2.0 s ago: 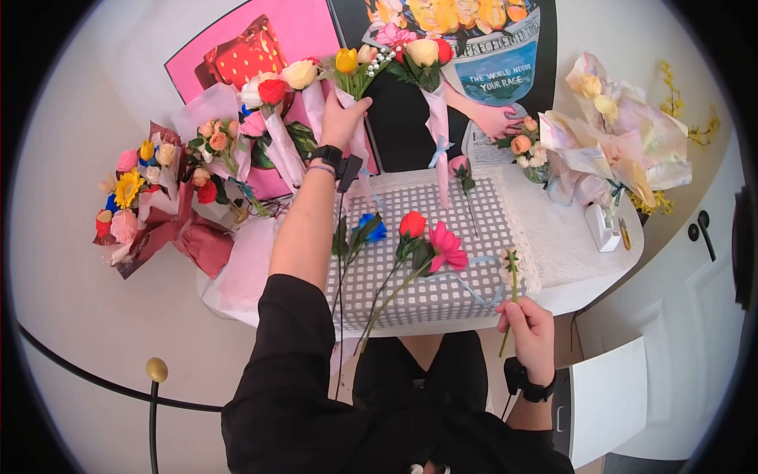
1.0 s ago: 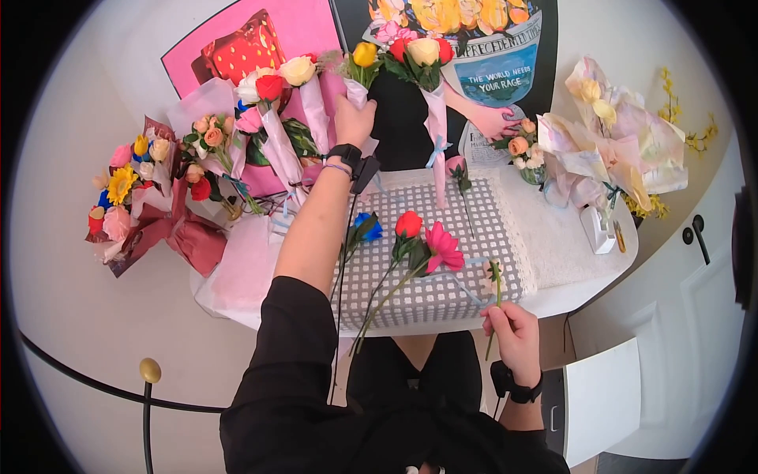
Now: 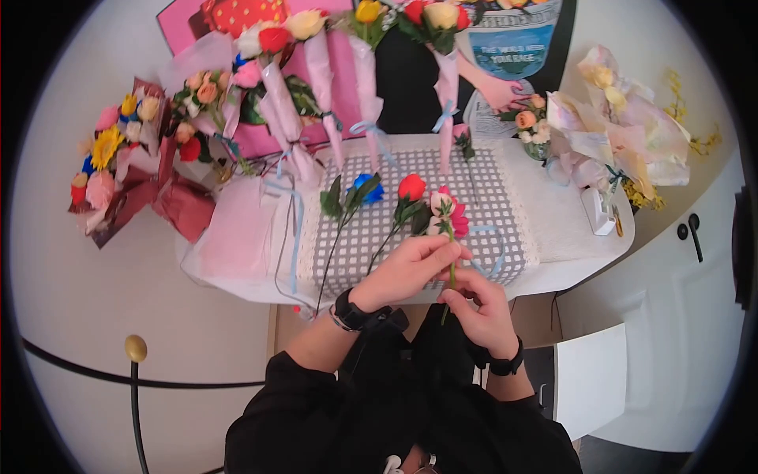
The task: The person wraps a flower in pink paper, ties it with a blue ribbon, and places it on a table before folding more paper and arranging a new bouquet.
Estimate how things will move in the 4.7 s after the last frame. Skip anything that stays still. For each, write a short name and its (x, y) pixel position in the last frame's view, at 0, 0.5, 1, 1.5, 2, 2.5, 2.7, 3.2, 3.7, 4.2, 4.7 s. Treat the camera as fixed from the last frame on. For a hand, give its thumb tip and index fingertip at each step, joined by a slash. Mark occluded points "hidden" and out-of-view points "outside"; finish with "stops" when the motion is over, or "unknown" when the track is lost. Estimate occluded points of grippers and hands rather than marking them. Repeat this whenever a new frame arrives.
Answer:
white flower sprig: (450, 237) (395, 259) (238, 230) (156, 72) (179, 88) (195, 87) (209, 78) (231, 111) (220, 87) (207, 70) (214, 59)
left hand: (457, 251)/(464, 266) (414, 289)/(408, 283) (272, 215)/(272, 213) (170, 58)/(177, 64) (193, 73)/(197, 81) (211, 69)/(210, 77) (225, 68)/(222, 75) (242, 89)/(237, 88) (230, 81)/(230, 77) (218, 66)/(221, 65) (226, 60)/(224, 61)
right hand: (449, 292)/(445, 274) (421, 292)/(419, 274) (379, 283)/(371, 263) (450, 261)/(440, 265) stops

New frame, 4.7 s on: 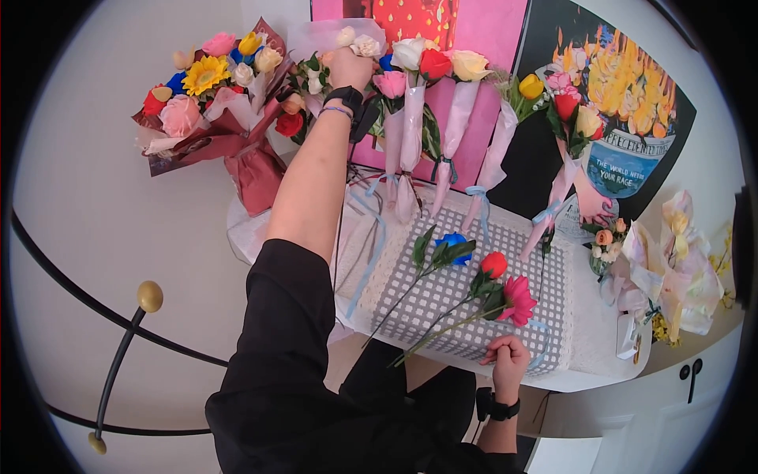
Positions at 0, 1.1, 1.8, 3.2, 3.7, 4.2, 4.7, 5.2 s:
white flower sprig: (360, 47) (363, 68) (369, 51) (341, 105) (353, 100) (342, 37) (323, 36) (480, 18)
left hand: (373, 56)/(368, 55) (382, 74)/(347, 56) (380, 56)/(361, 46) (338, 110)/(345, 113) (377, 85)/(373, 85) (369, 37)/(366, 39) (343, 50)/(362, 36) (507, 39)/(510, 37)

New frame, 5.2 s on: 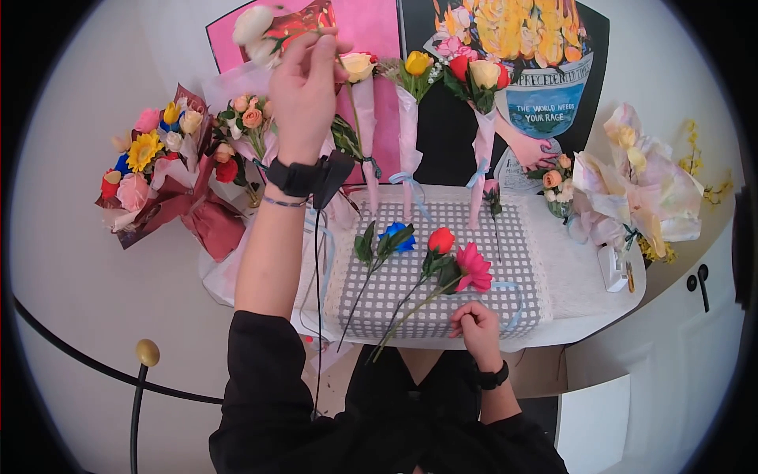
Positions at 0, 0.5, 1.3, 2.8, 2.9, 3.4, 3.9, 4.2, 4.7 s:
yellow tulip bouquet in pink paper: (409, 122) (409, 122) (410, 112) (388, 114) (397, 102) (415, 113) (413, 112) (415, 117) (414, 125)
white flower sprig: (302, 36) (541, 251) (582, 280) (562, 325) (566, 326) (570, 312) (559, 308) (549, 310) (518, 305)
left hand: (328, 41)/(338, 36) (520, 269)/(534, 248) (425, 128)/(406, 117) (406, 121)/(390, 103) (415, 106)/(403, 99) (429, 118)/(409, 112) (429, 112)/(403, 110) (437, 131)/(399, 117) (431, 260)/(432, 240)
right hand: (463, 316)/(454, 318) (530, 259)/(516, 234) (601, 272)/(586, 253) (580, 317)/(558, 307) (577, 323)/(556, 313) (580, 308)/(563, 303) (562, 304)/(545, 301) (553, 305)/(536, 301) (520, 302)/(504, 301)

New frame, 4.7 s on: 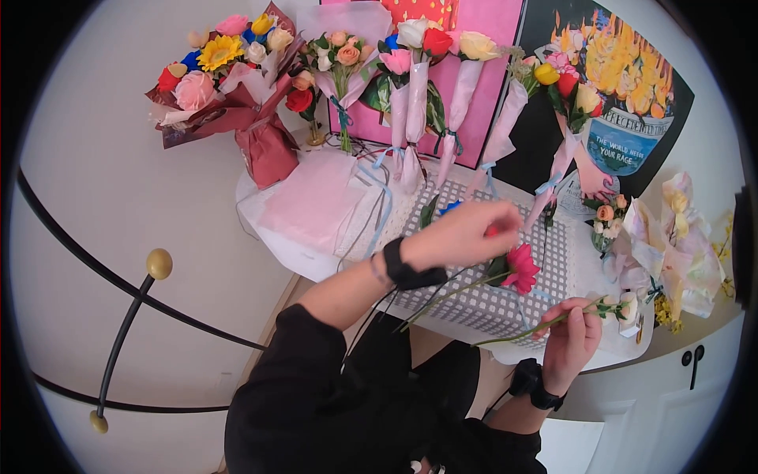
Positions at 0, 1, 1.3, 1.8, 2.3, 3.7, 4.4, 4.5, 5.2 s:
white flower sprig: (577, 310) (545, 282) (556, 268) (568, 277) (587, 291) (546, 281) (692, 287) (722, 277) (727, 219)
left hand: (513, 246)/(516, 228) (476, 329)/(482, 322) (483, 437)/(514, 422) outside (544, 321)/(545, 309) (469, 340)/(471, 346) (520, 315)/(518, 313) stops
right hand: (579, 308)/(565, 303) (535, 276)/(524, 274) (540, 273)/(534, 261) (553, 279)/(545, 268) (579, 293)/(582, 270) (549, 274)/(547, 260) (683, 294)/(676, 297) (715, 280)/(713, 272) (728, 217)/(728, 215)

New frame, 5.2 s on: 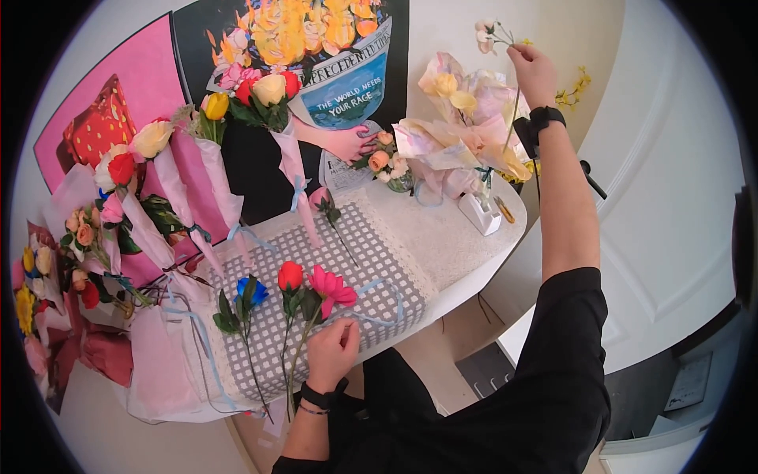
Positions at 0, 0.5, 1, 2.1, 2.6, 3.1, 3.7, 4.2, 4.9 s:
white flower sprig: (512, 52) (494, 64) (479, 94) (464, 82) (462, 82) (456, 85) (471, 83) (466, 84) (465, 88)
right hand: (510, 49)/(510, 48) (500, 53)/(503, 49) (479, 94)/(482, 95) (469, 86)/(471, 89) (471, 85)/(470, 82) (450, 83)/(438, 69) (482, 65)/(486, 70) (479, 62)/(474, 60) (469, 91)/(473, 89)

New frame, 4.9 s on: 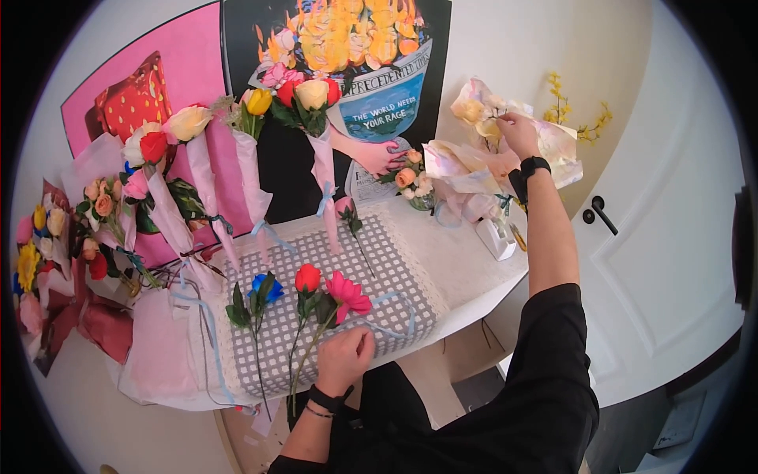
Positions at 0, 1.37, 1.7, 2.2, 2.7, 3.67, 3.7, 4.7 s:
bright pink daisy stem: (332, 316) (332, 316) (332, 316) (332, 316) (332, 316) (332, 316) (333, 315) (578, 94)
red rose stem: (304, 306) (304, 306) (304, 306) (304, 306) (304, 306) (307, 308) (307, 307) (328, 297)
right hand: (499, 120)/(502, 118) (496, 99)/(494, 108) (487, 109)/(489, 115) (498, 108)/(496, 94) (511, 114)/(510, 92) (320, 341)/(328, 348) (320, 336)/(329, 345) (576, 99)/(573, 99)

